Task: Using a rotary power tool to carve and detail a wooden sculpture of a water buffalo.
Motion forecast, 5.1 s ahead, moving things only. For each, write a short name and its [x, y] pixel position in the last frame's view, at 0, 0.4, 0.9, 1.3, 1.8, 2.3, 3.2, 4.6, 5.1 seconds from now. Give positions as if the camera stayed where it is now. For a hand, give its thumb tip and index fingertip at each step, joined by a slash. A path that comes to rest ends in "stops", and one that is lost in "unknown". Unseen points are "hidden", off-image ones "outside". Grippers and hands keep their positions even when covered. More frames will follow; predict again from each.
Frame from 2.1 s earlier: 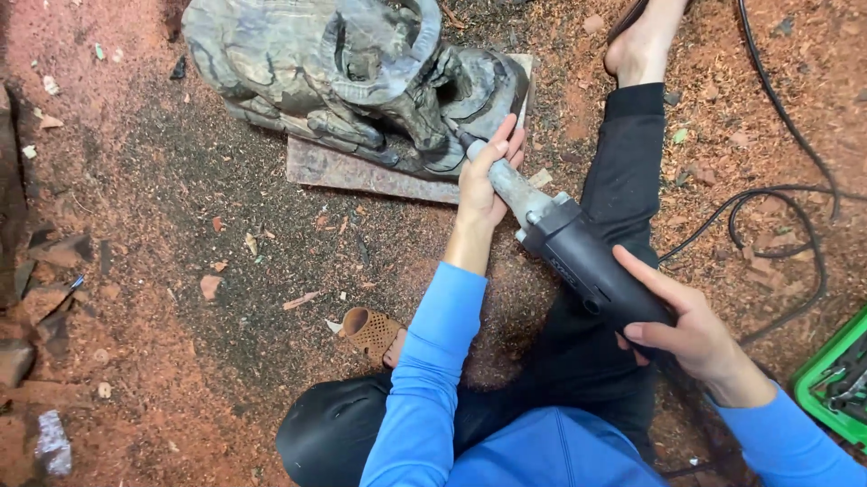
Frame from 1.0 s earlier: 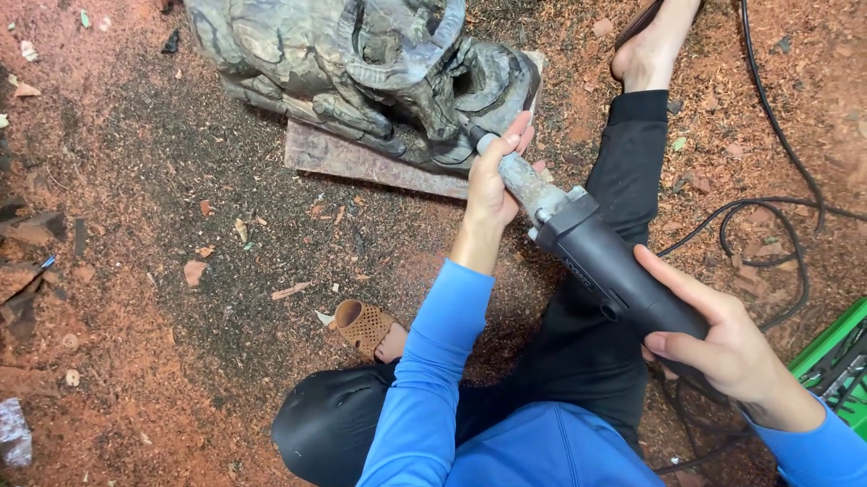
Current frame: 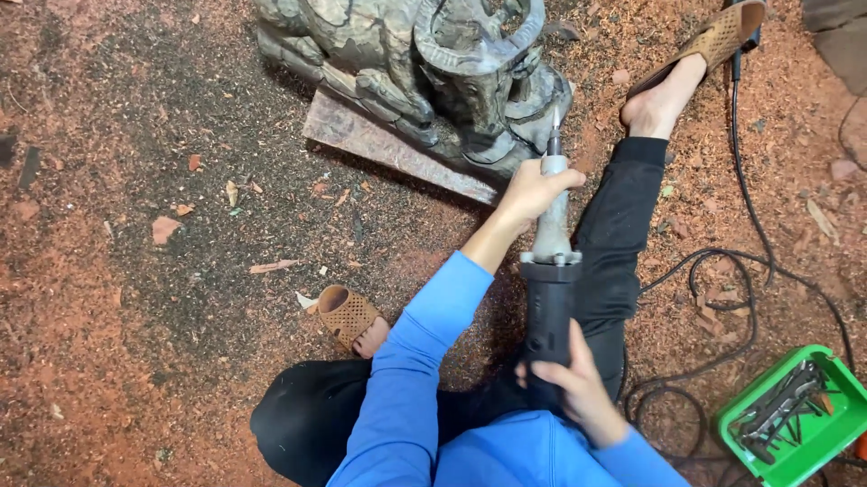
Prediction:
black and silver rotary grinder: [550, 280] [515, 241] [512, 239] [509, 238] [508, 239] [507, 237] [509, 238] [513, 246] [528, 245]
left hand: [578, 178]/[571, 173] [540, 162]/[523, 151] [525, 159]/[514, 147] [522, 157]/[511, 148] [519, 156]/[510, 148] [518, 154]/[512, 152] [522, 157]/[512, 149] [519, 130]/[518, 136] [533, 136]/[530, 135]
right hand: [544, 371]/[546, 311] [490, 304]/[510, 269] [494, 304]/[510, 261] [493, 304]/[504, 267] [493, 301]/[503, 263] [492, 300]/[502, 267] [490, 301]/[504, 270] [512, 335]/[512, 282] [530, 334]/[527, 279]

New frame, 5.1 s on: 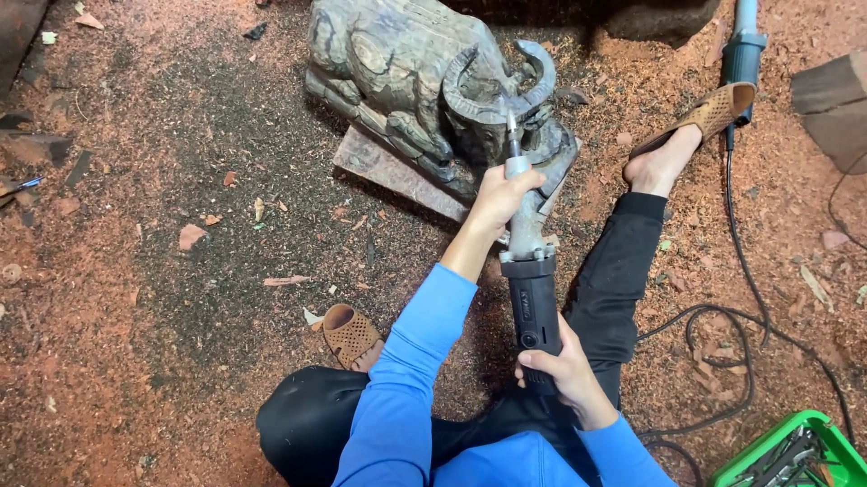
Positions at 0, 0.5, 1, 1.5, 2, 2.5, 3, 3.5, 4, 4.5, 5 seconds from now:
black and silver rotary grinder: [528, 275] [531, 266] [552, 273] [524, 273] [542, 277] [557, 268] [541, 267] [567, 260] [573, 254] [589, 244] [586, 241]
left hand: [537, 177]/[536, 177] [519, 169]/[525, 164] [558, 169]/[553, 169] [511, 175]/[522, 163] [533, 180]/[531, 171] [546, 170]/[545, 175] [520, 170]/[526, 163] [556, 160]/[556, 165] [530, 155]/[536, 157] [550, 142]/[555, 148] [543, 142]/[549, 146]
right hand: [525, 358]/[525, 307] [541, 354]/[540, 305] [551, 361]/[551, 309] [539, 362]/[533, 306] [547, 362]/[551, 307] [566, 356]/[564, 307] [557, 357]/[555, 303] [581, 352]/[577, 308] [610, 344]/[600, 299] [627, 332]/[611, 292] [627, 328]/[614, 290]

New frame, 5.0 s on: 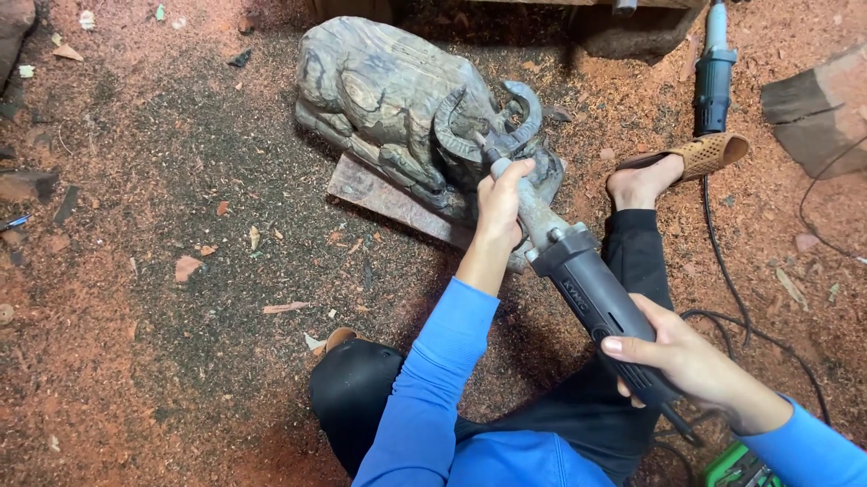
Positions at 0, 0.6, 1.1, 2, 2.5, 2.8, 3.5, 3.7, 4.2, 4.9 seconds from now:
black and silver rotary grinder: [569, 261] [581, 256] [569, 274] [546, 293] [548, 284] [557, 282] [497, 344] [493, 343] [502, 346] [547, 349]
left hand: [524, 165]/[530, 168] [535, 158]/[541, 166] [525, 177]/[529, 178] [540, 187]/[528, 179] [539, 181]/[534, 185] [558, 182]/[555, 179] [468, 270]/[472, 254] [462, 271]/[466, 254] [473, 275]/[478, 257] [531, 274]/[528, 261]
right hand: [612, 346]/[598, 307] [622, 333]/[605, 304] [605, 356]/[596, 320] [566, 385]/[558, 333] [568, 371]/[557, 327] [566, 373]/[562, 325] [599, 230]/[615, 204] [601, 224]/[615, 200] [616, 228]/[627, 211] [582, 430]/[567, 349]

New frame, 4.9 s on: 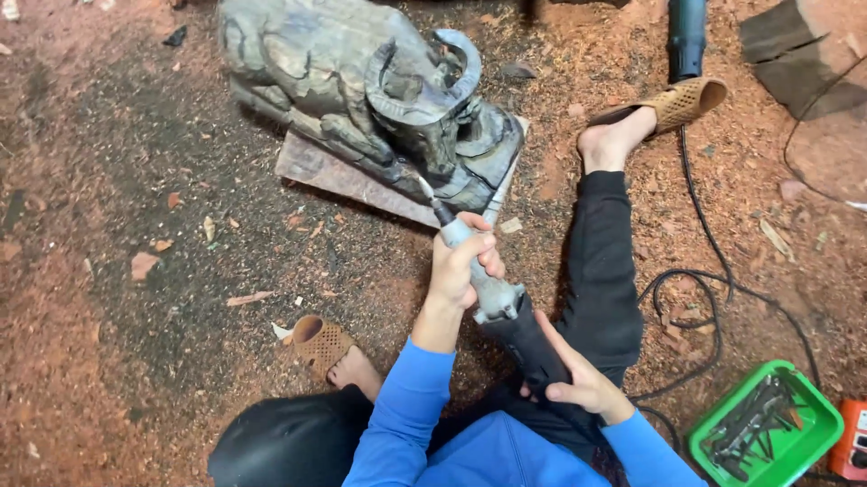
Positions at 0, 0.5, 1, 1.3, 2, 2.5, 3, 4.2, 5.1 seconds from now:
black and silver rotary grinder: [508, 317] [490, 317] [437, 262] [440, 260] [472, 261] [508, 253] [524, 294] [553, 267] [582, 249]
left hand: [485, 240]/[482, 227] [465, 216]/[469, 212] [420, 155]/[425, 156] [427, 152]/[437, 152] [470, 145]/[485, 142] [489, 141]/[490, 138] [540, 207]/[543, 189] [508, 182]/[518, 162] [516, 162]/[530, 151]
right hand: [546, 395]/[533, 312] [539, 403]/[508, 326] [461, 363]/[453, 296] [458, 362]/[453, 297] [491, 362]/[481, 299] [543, 347]/[524, 284] [519, 362]/[523, 307] [587, 333]/[587, 290] [633, 340]/[632, 246]

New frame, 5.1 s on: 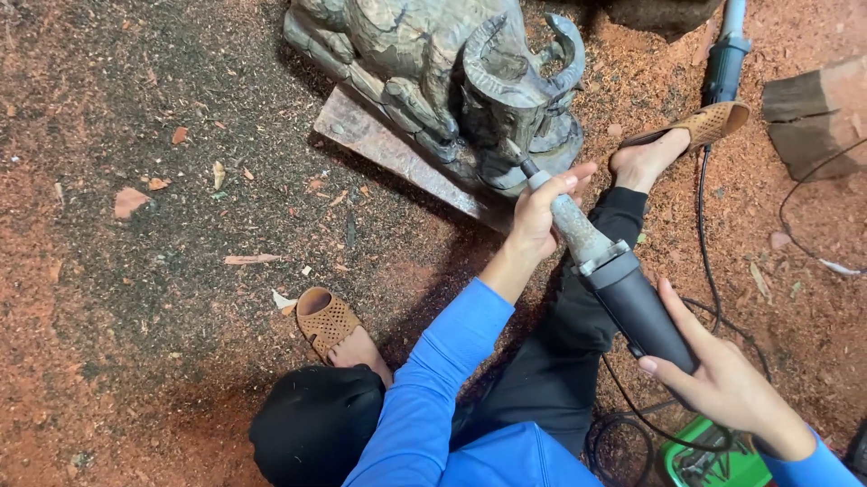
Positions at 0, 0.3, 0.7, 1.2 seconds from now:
left hand: [569, 180]/[583, 173] [574, 177]/[591, 165] [588, 179]/[596, 174] [564, 189]/[581, 177]
right hand: [651, 370]/[661, 282] [657, 366]/[669, 274] [658, 364]/[676, 280] [657, 399]/[658, 298]

